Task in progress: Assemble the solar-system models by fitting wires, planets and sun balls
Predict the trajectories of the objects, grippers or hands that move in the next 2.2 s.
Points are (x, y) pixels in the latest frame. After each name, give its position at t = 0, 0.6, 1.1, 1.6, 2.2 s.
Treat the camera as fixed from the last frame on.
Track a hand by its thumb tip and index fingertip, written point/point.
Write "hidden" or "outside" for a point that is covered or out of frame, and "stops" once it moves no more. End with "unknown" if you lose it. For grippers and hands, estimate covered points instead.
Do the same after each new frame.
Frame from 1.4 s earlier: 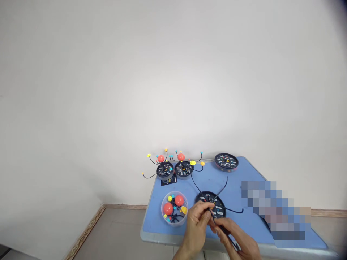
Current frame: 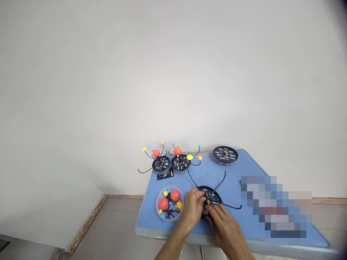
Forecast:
left hand: (204, 197)/(210, 205) (202, 198)/(208, 192) (158, 206)/(166, 204) (157, 207)/(164, 200) (155, 209)/(164, 202)
right hand: (213, 213)/(203, 208) (233, 220)/(223, 208) (179, 220)/(176, 221) (171, 204)/(167, 204) (171, 204)/(169, 204)

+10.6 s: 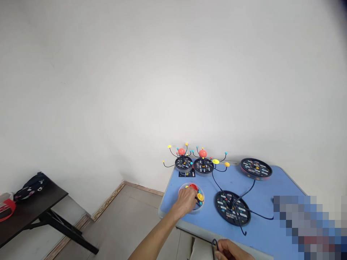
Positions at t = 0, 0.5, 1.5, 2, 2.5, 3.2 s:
short curved black wire: hidden (244, 226) (256, 252) (260, 257) stops
small black wire connector: hidden (207, 219) (229, 255) (231, 259) stops
left hand: (194, 200)/(197, 201) (204, 220)/(205, 218) outside/(231, 247) outside/(231, 253) outside/(233, 253) outside/(230, 248)

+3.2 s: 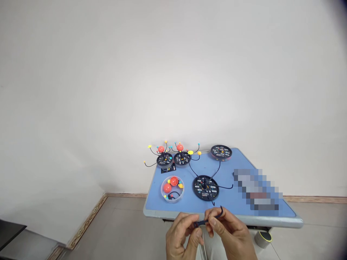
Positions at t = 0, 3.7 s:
short curved black wire: (217, 215) (210, 205)
small black wire connector: (200, 223) (196, 209)
left hand: (199, 230)/(199, 217) (195, 210)/(196, 206)
right hand: (209, 215)/(209, 222) (205, 205)/(207, 211)

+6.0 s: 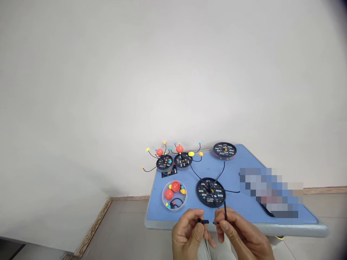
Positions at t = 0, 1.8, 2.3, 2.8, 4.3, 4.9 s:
short curved black wire: hidden hidden (218, 174) (211, 172) (210, 176) (211, 176)
small black wire connector: (203, 221) hidden (211, 183) stops

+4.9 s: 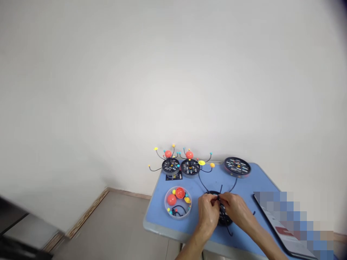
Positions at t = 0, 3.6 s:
left hand: (215, 202)/(221, 201) (187, 192)/(187, 196)
right hand: (223, 199)/(218, 206) (211, 226)/(206, 232)

